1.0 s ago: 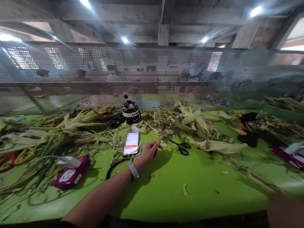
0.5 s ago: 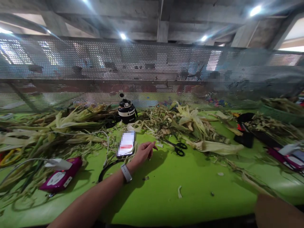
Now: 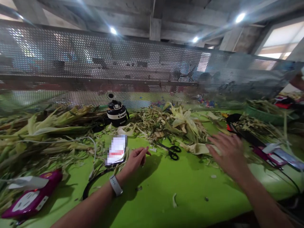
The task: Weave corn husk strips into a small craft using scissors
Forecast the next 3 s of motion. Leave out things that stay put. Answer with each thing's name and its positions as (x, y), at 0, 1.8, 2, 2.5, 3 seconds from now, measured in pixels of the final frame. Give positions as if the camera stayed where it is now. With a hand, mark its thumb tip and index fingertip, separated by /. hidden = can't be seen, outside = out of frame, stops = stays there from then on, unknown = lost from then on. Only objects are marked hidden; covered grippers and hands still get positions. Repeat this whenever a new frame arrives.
pale corn husk leaf: (199, 149) (155, 126) (152, 127) (153, 129) (159, 129)
left hand: (149, 148)/(150, 157) (148, 139)/(151, 144) (142, 139)/(147, 144) (141, 137)/(151, 133) (147, 139)/(150, 145)
right hand: (207, 145)/(206, 140) (161, 124)/(163, 134) (162, 124)/(163, 135) (157, 130)/(160, 136) (163, 125)/(168, 136)

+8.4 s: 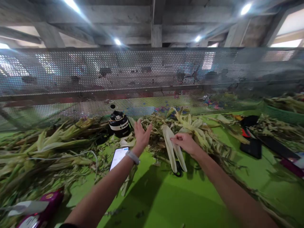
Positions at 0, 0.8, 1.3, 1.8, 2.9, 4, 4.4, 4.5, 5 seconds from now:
pale corn husk leaf: (172, 147) (161, 166) (158, 176) (158, 177) (158, 178) stops
corn husk piece with stalk stub: (143, 126) (137, 133) stops
left hand: (153, 125)/(145, 121) (152, 168)/(153, 164) (155, 176)/(151, 173) (148, 172)/(154, 175) (157, 176)/(158, 179) stops
right hand: (168, 139)/(176, 144) (157, 158)/(163, 161) (156, 167)/(162, 171) (158, 163)/(163, 167) (158, 171)/(160, 170) (160, 180)/(162, 181) (160, 179)/(162, 179) stops

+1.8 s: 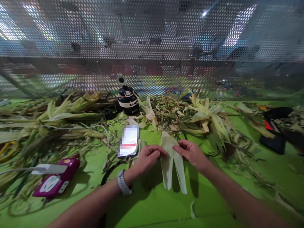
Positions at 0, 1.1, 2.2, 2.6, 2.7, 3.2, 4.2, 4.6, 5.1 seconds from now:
pale corn husk leaf: (171, 160) (171, 160) (172, 162) (172, 161) (172, 161) (172, 160) (170, 154) (145, 131) (163, 162)
pale corn husk strip: hidden hidden hidden hidden hidden hidden hidden (209, 131) (184, 162)
left hand: (161, 153)/(167, 157) (171, 159)/(171, 161) (173, 160)/(172, 164) (171, 159)/(172, 162) (171, 159)/(173, 162) (170, 159)/(170, 163) (163, 152)/(163, 158) (150, 131)/(149, 133) (166, 156)/(162, 152)
right hand: (173, 147)/(176, 151) (173, 154)/(173, 153) (173, 163)/(174, 163) (174, 161)/(174, 161) (174, 162)/(174, 161) (175, 161)/(174, 161) (177, 153)/(179, 158) (203, 130)/(204, 133) (179, 162)/(177, 153)

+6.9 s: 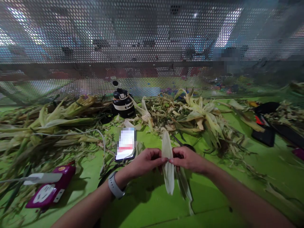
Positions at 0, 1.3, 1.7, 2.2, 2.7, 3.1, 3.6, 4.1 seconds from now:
pale corn husk leaf: (168, 161) (203, 124) (161, 179) stops
pale corn husk strip: (184, 181) (184, 181) (184, 181) (180, 169) (173, 169) (173, 169) (168, 155) (170, 160)
narrow corn husk strip: hidden (143, 147) (154, 156) (154, 146) stops
left hand: (169, 160)/(164, 164) (143, 141)/(143, 145) (155, 150)/(150, 153) (170, 162)/(169, 158) (173, 164)/(167, 170) (172, 164)/(168, 172) (165, 162)/(162, 170) (167, 160)/(164, 166)
right hand: (168, 163)/(167, 163) (200, 126)/(199, 130) (172, 153)/(176, 156) (173, 157)/(179, 157) (170, 164)/(173, 164) (172, 165)/(174, 166) (172, 161)/(175, 165) (172, 157)/(176, 162)

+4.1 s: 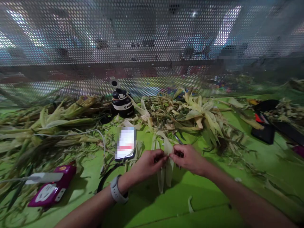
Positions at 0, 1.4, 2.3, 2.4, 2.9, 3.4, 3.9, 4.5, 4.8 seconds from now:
pale corn husk leaf: (161, 177) (161, 177) (161, 177) (161, 177) (160, 170) (158, 152) (159, 150) (168, 160) (160, 149)
pale corn husk strip: (169, 158) (185, 167) (184, 167) (184, 168) hidden hidden hidden (187, 172) (187, 171)
thin corn husk strip: hidden (151, 142) (169, 152) (169, 152) (153, 141) (154, 144) (160, 148) (168, 160) (160, 149)
left hand: (167, 158)/(163, 164) (154, 142)/(153, 147) (168, 156)/(167, 168) (167, 158)/(164, 170) (156, 141)/(157, 144) (155, 151)/(159, 149) (163, 158)/(167, 157) (169, 165)/(170, 167) (163, 157)/(166, 159)
right hand: (171, 156)/(175, 160) (189, 163)/(193, 162) (174, 144)/(175, 144) (175, 142)/(176, 142) (160, 173)/(165, 173) (163, 161)/(166, 164) (166, 155)/(167, 155) (167, 149)/(171, 154) (179, 165)/(186, 164)

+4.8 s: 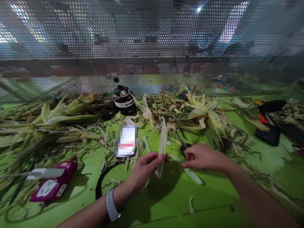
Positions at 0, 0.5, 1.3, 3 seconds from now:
pale corn husk leaf: (162, 148) (159, 148) (166, 156) (165, 157)
pale corn husk strip: (189, 171) (181, 156) (166, 157) (167, 160)
thin corn husk strip: (162, 148) (159, 148) (165, 156) (164, 152)
left hand: (165, 157)/(167, 159) (164, 156)/(166, 156) (165, 164)/(167, 164) (171, 169)/(171, 163)
right hand: (181, 165)/(188, 164) (176, 156)/(181, 158) (165, 160)/(169, 160) (166, 152)/(171, 153)

